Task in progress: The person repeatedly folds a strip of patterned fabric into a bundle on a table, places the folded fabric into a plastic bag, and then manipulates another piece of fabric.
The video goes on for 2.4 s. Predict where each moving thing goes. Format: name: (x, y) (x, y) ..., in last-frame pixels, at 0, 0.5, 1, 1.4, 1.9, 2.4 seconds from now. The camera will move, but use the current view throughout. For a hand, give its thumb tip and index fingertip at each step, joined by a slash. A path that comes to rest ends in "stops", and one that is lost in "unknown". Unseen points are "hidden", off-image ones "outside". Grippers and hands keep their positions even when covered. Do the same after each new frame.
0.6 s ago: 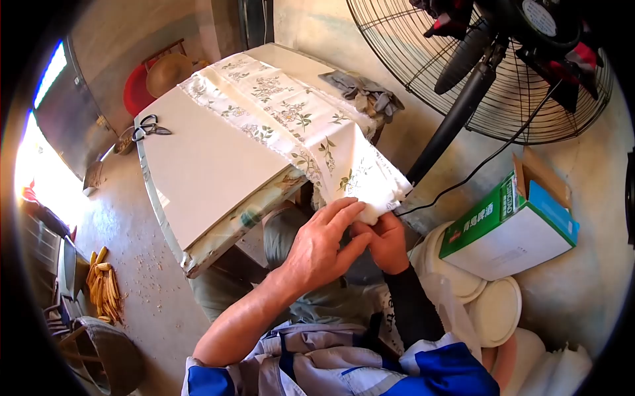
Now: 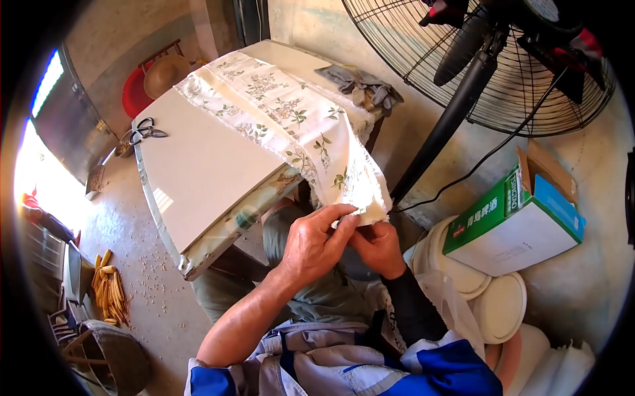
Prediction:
white floral fabric strip: (298, 114) (287, 109) (258, 110) (241, 110) (190, 152) (207, 156)
cream cloth with floral border and orange patch: (263, 130) (251, 128) (163, 147) stops
left hand: (352, 221)/(349, 210) (331, 218)/(330, 219) (345, 247)/(347, 234) (322, 254)/(315, 235) (173, 156)/(202, 162) (209, 115)/(215, 123)
right hand: (344, 232)/(342, 218) (367, 221)/(368, 217) (374, 222)/(355, 192) (316, 187)/(307, 180) (210, 274)/(191, 256) (228, 290)/(198, 277)

